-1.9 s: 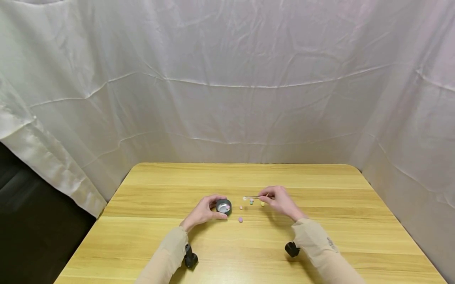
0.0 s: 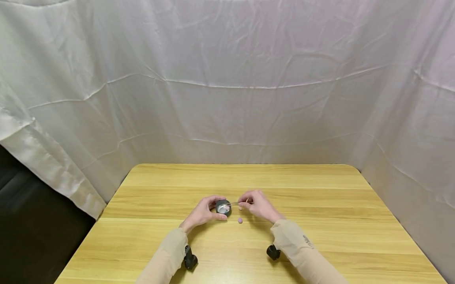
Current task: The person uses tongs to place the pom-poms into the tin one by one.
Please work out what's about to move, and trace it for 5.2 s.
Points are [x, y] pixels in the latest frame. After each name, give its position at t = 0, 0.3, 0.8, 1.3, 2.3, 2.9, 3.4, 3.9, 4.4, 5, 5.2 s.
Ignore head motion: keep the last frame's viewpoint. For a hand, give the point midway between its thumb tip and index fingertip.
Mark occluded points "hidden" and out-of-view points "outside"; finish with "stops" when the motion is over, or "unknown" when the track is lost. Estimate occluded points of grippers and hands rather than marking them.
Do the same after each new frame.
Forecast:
metal tweezers: [237, 203] [238, 204] [242, 203] [252, 200] [270, 198] [277, 199] [275, 204] stops
right hand: [239, 204] [239, 205] [244, 204] [254, 203] [273, 200] [280, 202] [278, 206] stops

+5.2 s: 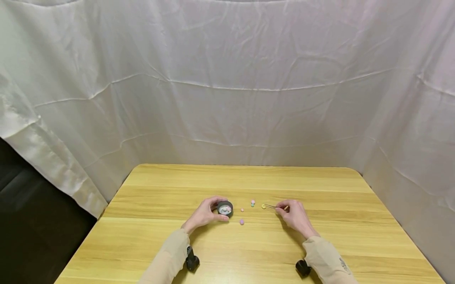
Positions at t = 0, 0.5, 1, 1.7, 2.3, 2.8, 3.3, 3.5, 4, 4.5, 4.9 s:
metal tweezers: [274, 207] [274, 206] [270, 205] [260, 203] [255, 203] [251, 203] [248, 201] [247, 202] [243, 202] stops
yellow pom-pom: [264, 206] [263, 205] [259, 203] [249, 202] [243, 202] [239, 202] [237, 201] [235, 201] [231, 203] stops
right hand: [277, 209] [277, 208] [273, 205] [262, 205] [257, 205] [254, 205] [251, 204] [249, 204] [246, 204] stops

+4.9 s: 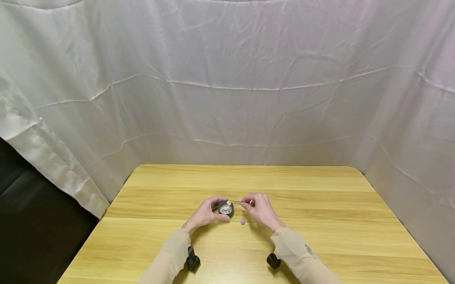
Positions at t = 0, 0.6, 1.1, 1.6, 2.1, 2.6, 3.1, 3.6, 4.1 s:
metal tweezers: [240, 202] [239, 203] [238, 203] [238, 202] [238, 202] [240, 202] [251, 203] [266, 201] [265, 204]
right hand: [243, 204] [241, 205] [240, 205] [240, 204] [240, 203] [242, 203] [254, 204] [269, 203] [268, 205]

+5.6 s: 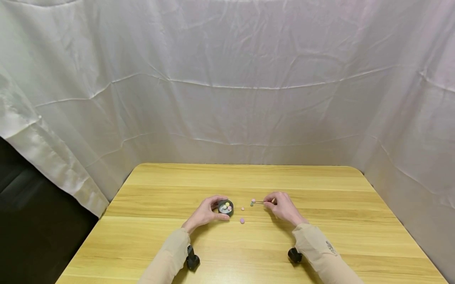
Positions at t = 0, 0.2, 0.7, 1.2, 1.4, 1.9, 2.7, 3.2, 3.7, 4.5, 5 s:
metal tweezers: [263, 202] [263, 202] [262, 202] [260, 201] [259, 201] [255, 200] [250, 200] [244, 202] [241, 203] stops
small teal pom-pom: [252, 204] [252, 203] [251, 203] [249, 202] [247, 202] [244, 202] [239, 201] [232, 203] [229, 204] stops
right hand: [265, 204] [265, 203] [264, 203] [262, 202] [261, 202] [257, 203] [252, 202] [246, 203] [242, 204] stops

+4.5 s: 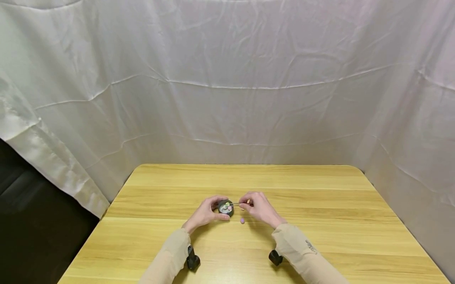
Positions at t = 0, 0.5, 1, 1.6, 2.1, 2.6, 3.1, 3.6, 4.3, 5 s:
metal tweezers: [239, 204] [240, 204] [241, 204] [245, 204] [247, 204] [253, 206] [253, 206] [253, 206] [252, 204] [247, 202]
right hand: [240, 205] [241, 205] [243, 205] [246, 205] [249, 205] [256, 207] [256, 208] [255, 208] [254, 205] [249, 203]

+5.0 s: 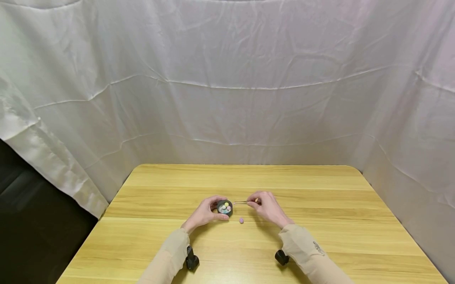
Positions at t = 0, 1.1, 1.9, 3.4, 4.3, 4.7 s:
metal tweezers: [246, 202] [239, 203] [238, 203] [252, 201] [263, 198] [263, 197]
right hand: [248, 203] [241, 204] [240, 204] [255, 202] [266, 200] [265, 200]

